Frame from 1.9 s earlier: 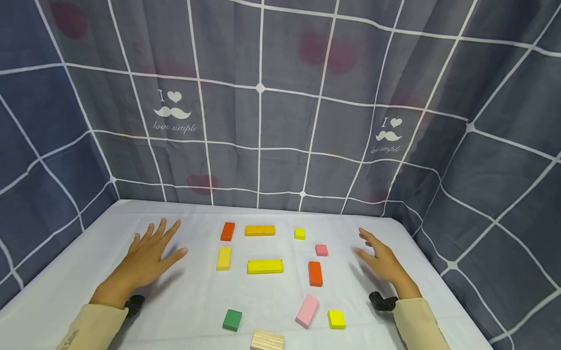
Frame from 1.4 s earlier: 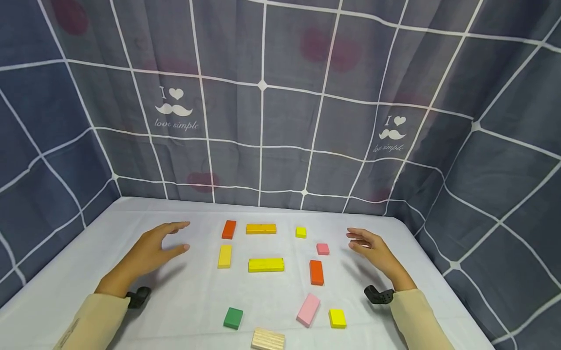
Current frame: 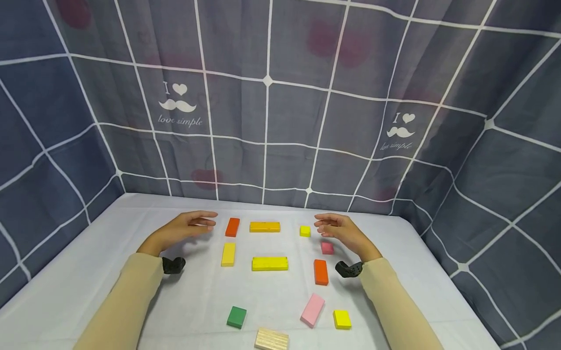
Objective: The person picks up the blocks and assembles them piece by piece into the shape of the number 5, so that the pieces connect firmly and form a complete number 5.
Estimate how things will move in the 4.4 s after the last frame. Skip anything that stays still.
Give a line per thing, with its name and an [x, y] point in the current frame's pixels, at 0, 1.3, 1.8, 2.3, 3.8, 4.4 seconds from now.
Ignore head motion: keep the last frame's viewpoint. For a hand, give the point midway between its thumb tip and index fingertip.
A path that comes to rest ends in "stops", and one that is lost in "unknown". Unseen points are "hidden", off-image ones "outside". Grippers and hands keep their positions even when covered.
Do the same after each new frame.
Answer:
left hand: [210, 224] [225, 225] [227, 227] stops
right hand: [316, 225] [282, 216] [277, 223] [274, 228] [285, 228] [285, 228]

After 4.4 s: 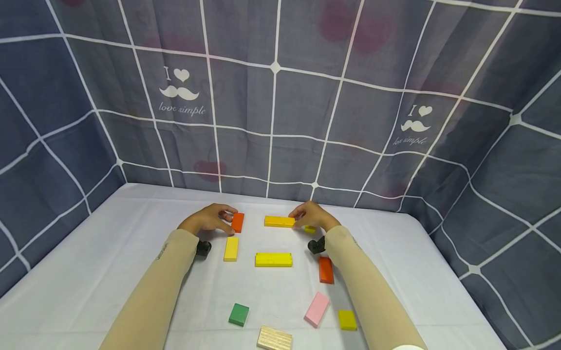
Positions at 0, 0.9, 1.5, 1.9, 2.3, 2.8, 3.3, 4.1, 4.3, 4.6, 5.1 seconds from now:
red-orange rectangular block: [238, 223] [246, 224] [253, 225] stops
left hand: [232, 225] [241, 227] [247, 228] stops
right hand: [290, 224] [290, 224] [289, 224] [288, 224] [287, 224] [286, 224] [290, 217] [312, 219] [313, 223] [313, 226] [310, 227]

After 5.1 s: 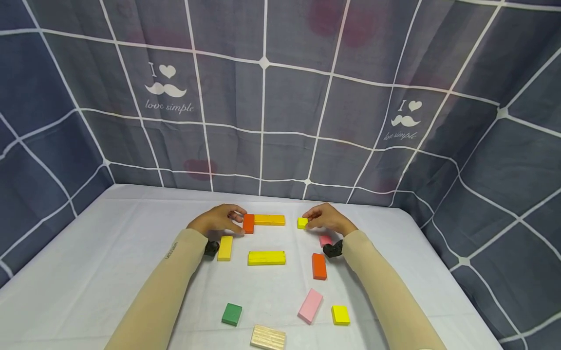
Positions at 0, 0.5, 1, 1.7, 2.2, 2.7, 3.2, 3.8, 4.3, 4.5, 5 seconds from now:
small yellow square block: [302, 223] [293, 220] stops
left hand: [241, 226] [241, 226] [242, 226] [242, 226] [242, 226] [242, 225] [238, 221] [229, 224] [224, 235] [222, 240] [219, 250]
right hand: [303, 224] [294, 220] [291, 220] [290, 221] [289, 221] [289, 221] [289, 220] [292, 218] [282, 236] [279, 244] [277, 258]

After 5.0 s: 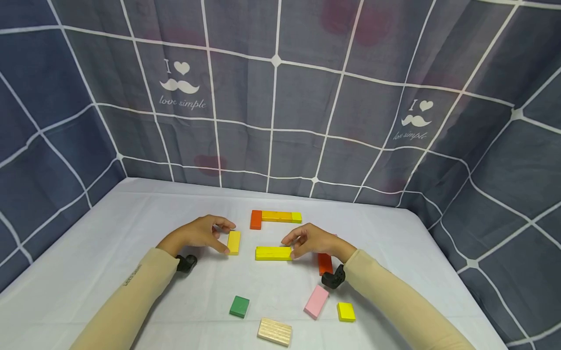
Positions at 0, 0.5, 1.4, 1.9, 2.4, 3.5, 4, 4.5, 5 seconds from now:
pale yellow rectangular block: [233, 243] [234, 243] [240, 241] [249, 240] [253, 239] stops
left hand: [228, 244] [227, 248] [233, 246] [242, 244] [245, 243] stops

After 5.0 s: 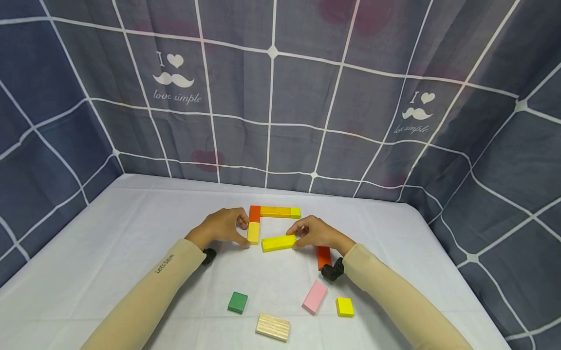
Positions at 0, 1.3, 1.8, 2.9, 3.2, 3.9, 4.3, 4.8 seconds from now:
right hand: [288, 244] [285, 240] [285, 240] [300, 227] [313, 225] [332, 234] stops

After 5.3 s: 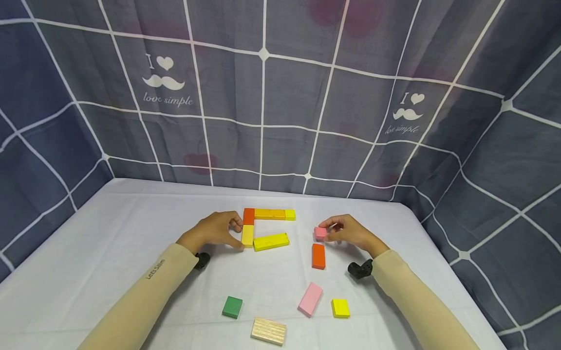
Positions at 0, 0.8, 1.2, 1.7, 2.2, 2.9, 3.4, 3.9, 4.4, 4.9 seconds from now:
small pink square block: [321, 233] [305, 238] [299, 240] stops
right hand: [321, 236] [305, 240] [300, 243] [296, 243] [295, 244] [295, 244] [295, 243] [295, 244] [295, 242] [310, 239]

